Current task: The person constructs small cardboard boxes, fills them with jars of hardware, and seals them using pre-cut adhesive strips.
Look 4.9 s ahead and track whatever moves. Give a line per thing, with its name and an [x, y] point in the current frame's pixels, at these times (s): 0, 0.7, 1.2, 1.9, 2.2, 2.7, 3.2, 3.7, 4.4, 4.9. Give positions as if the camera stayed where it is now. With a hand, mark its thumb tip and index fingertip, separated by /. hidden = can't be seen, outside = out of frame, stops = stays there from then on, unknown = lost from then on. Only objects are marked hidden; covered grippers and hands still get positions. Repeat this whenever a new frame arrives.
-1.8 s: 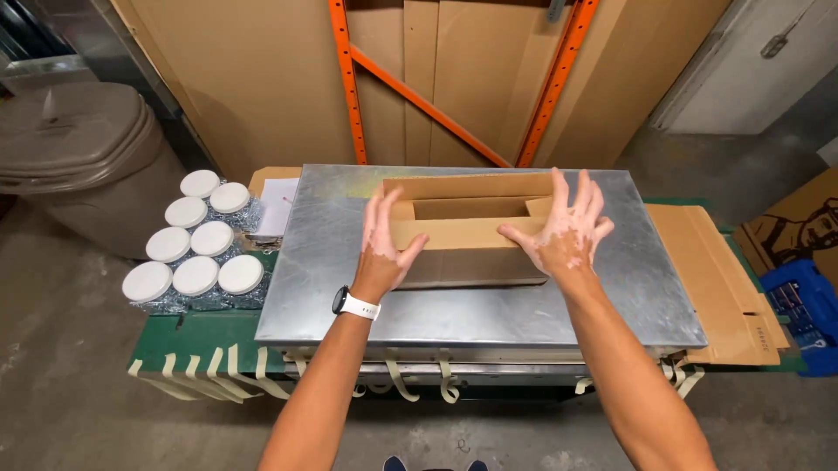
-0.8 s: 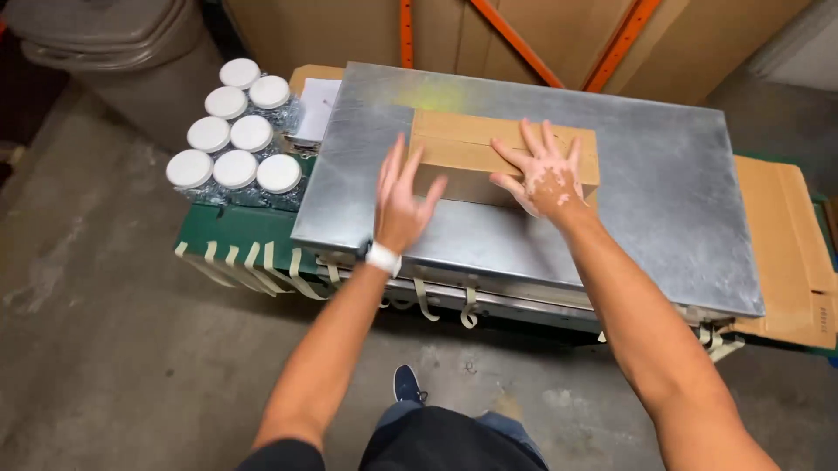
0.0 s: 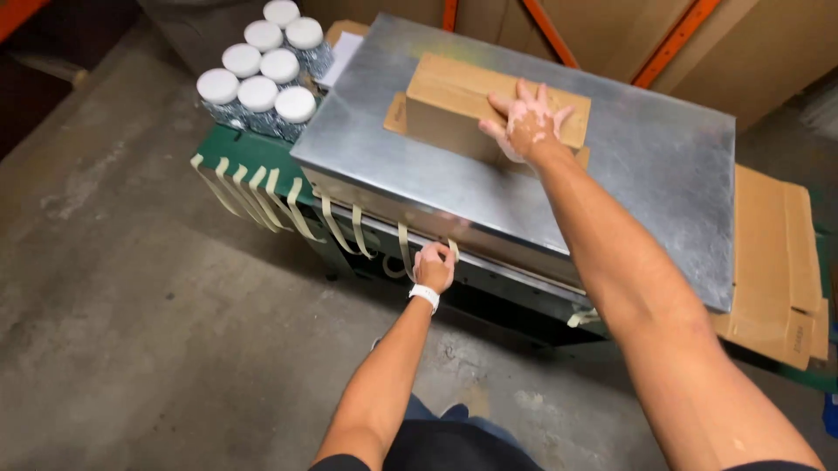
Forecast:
small cardboard box: [491, 115] [489, 123] [489, 123] [489, 123] [489, 123] [489, 123] [489, 118] [506, 116] [506, 114] [509, 107]
strip of masking tape: [453, 251] [455, 96] [475, 65] [463, 87] [467, 91] [480, 94] [497, 88] [505, 90] [518, 93] [517, 91]
left hand: [451, 252]/[448, 256] [454, 49]/[454, 54] [419, 50]/[420, 61] [400, 85]/[398, 91] [408, 93]/[410, 102] [427, 77]/[413, 94] [427, 73]/[412, 95] [454, 72]/[426, 89] [454, 72]/[427, 87] [473, 79]/[436, 63]
right hand: [480, 121]/[487, 102] [461, 79]/[465, 97] [521, 94]/[512, 107] [511, 101]/[510, 118] [512, 105]/[510, 121] [518, 106]/[515, 120] [578, 108]/[567, 120] [596, 78]/[583, 106] [599, 130]/[602, 119] [598, 130]/[614, 125]

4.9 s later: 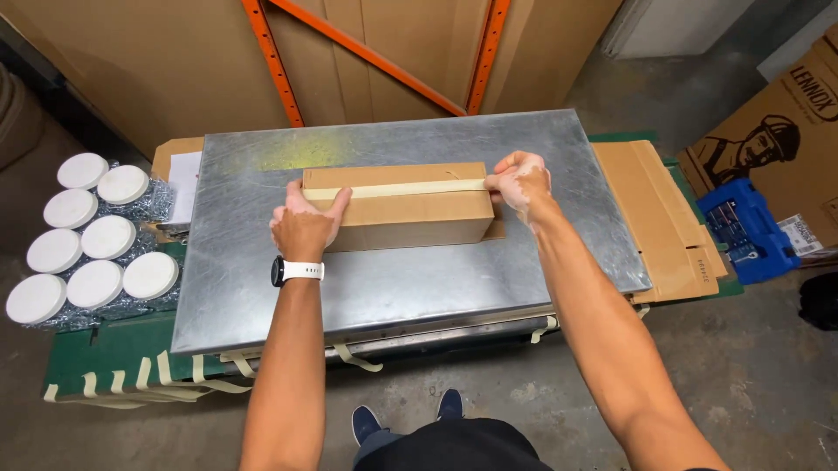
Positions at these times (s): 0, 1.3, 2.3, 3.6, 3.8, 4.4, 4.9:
small cardboard box: [398, 205] [402, 208] [403, 187] [337, 228] [332, 223] [349, 233] [388, 231]
white-lidded jar of hardware: [157, 284] [157, 284] [157, 284] [157, 284] [157, 284] [157, 284] [186, 289]
left hand: [350, 190]/[303, 183] [450, 233]/[450, 189] [317, 176]/[280, 133] [222, 233]/[222, 239] [223, 227]/[226, 232] [180, 247]/[203, 220] [182, 309]/[191, 255]
right hand: [483, 185]/[494, 174] [490, 190]/[497, 195] [503, 151]/[486, 166] [351, 250]/[338, 186] [355, 267]/[339, 175] [364, 272]/[346, 193] [392, 278]/[369, 193]

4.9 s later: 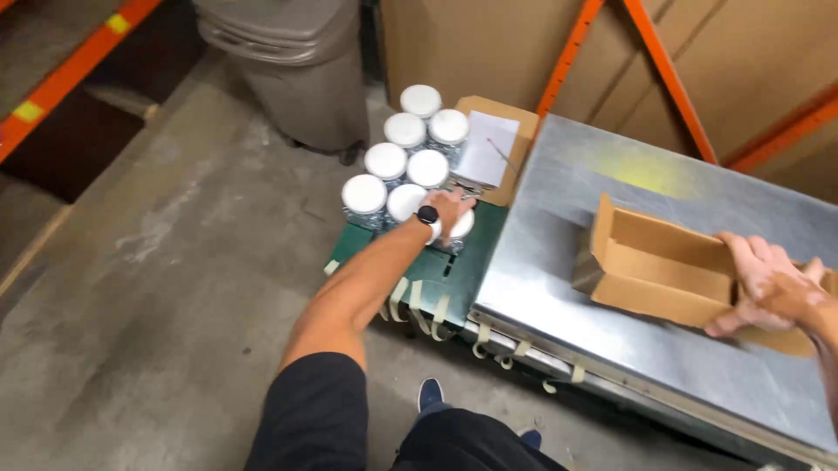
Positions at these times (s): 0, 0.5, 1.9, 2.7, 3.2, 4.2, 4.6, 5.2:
small cardboard box: [694, 277] [684, 270] [674, 258] [658, 256] [680, 251] [676, 249] [666, 255] [666, 255]
white-lidded jar of hardware: [453, 229] [683, 147] [704, 273] hidden hidden hidden hidden hidden
strip of masking tape: [566, 379] [566, 379] [566, 379] [566, 379] [566, 379] [704, 329] [716, 245] [680, 243]
left hand: [441, 243]/[467, 201] [630, 210]/[631, 109] [654, 336]/[654, 261] [638, 249]/[636, 213] [583, 346]/[574, 346] [723, 241]/[712, 233] [661, 199]/[645, 203] [601, 210]/[593, 218]
right hand: [700, 333]/[714, 236] [695, 328]/[726, 230] [732, 350]/[806, 293] [730, 297]/[753, 267] [694, 280]/[702, 245] [714, 246]/[697, 258] [742, 266]/[731, 278] [739, 255]/[741, 268]

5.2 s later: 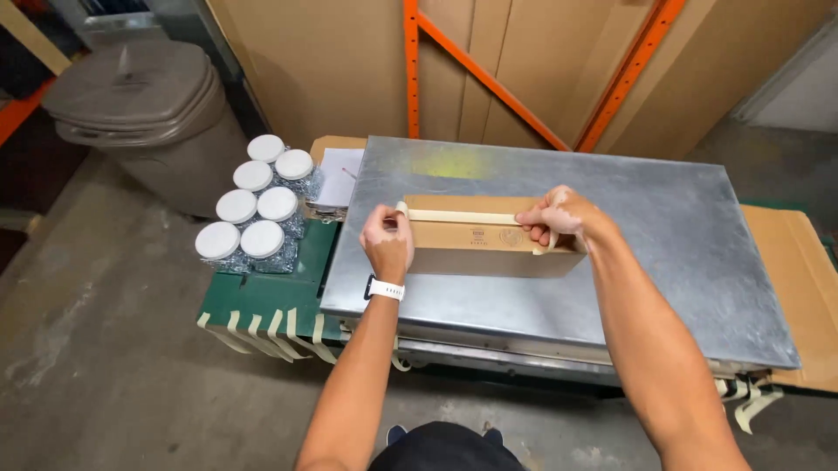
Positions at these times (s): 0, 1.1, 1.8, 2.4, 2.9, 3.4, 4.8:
small cardboard box: [487, 235] [487, 235] [487, 235] [485, 232] [482, 230] [493, 223] [671, 142]
strip of masking tape: [471, 217] [464, 216] [473, 214] [486, 218] [480, 217] [494, 211] [677, 123]
left hand: [403, 206]/[399, 215] [401, 212]/[376, 216] [422, 204]/[393, 219] [409, 206]/[394, 217] [436, 219]/[411, 204] [434, 208]/[409, 200] [655, 178]/[607, 157]
right hand: [517, 215]/[526, 225] [514, 221]/[523, 230] [520, 220]/[528, 227] [569, 218]/[574, 238] [542, 204]/[560, 209] [559, 231]/[564, 213] [807, 210]/[802, 207]

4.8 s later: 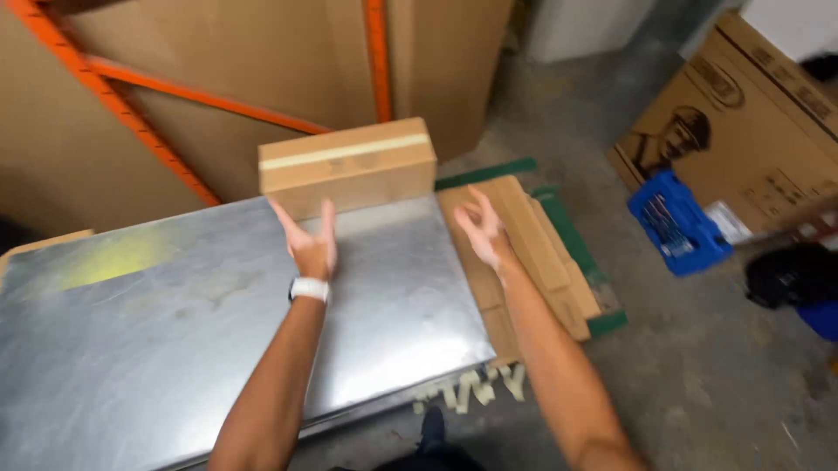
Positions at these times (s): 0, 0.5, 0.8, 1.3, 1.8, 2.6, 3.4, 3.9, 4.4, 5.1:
small cardboard box: [517, 262] [505, 267] [566, 259] [269, 313] [34, 381] [62, 376] [76, 384] [60, 393] [73, 385] [70, 395]
left hand: [337, 211]/[285, 203] [541, 430]/[529, 410] [516, 336]/[515, 304] [22, 301]/[17, 265] outside outside outside [124, 467]/[119, 470] outside outside
right hand: [463, 207]/[478, 196] [562, 322]/[564, 321] [628, 313]/[640, 325] [412, 301]/[434, 310] [173, 313]/[172, 288] [123, 320]/[110, 285] [45, 394]/[50, 369] [27, 405]/[27, 371] [38, 389]/[49, 364] [6, 385]/[16, 397]

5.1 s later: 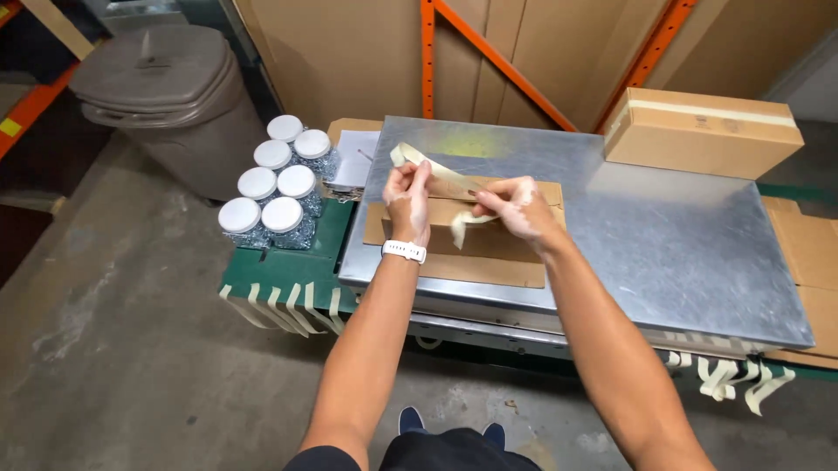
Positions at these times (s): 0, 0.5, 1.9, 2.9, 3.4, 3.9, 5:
small cardboard box: [471, 225] [471, 225] [471, 225] [482, 220] [478, 221] [476, 220] [493, 190]
strip of masking tape: [452, 179] [455, 184] [448, 195] [472, 192] [485, 199] [480, 198] [490, 192]
left hand: [425, 160]/[418, 165] [409, 171]/[401, 174] [390, 184]/[376, 189] [416, 173]/[397, 169] [414, 177]/[403, 175] [409, 177]/[393, 162] [424, 173]/[405, 133]
right hand: [478, 194]/[473, 207] [502, 198]/[506, 211] [500, 205]/[504, 211] [519, 197]/[521, 206] [570, 208]/[576, 222] [574, 188]/[575, 208] [566, 173]/[575, 160]

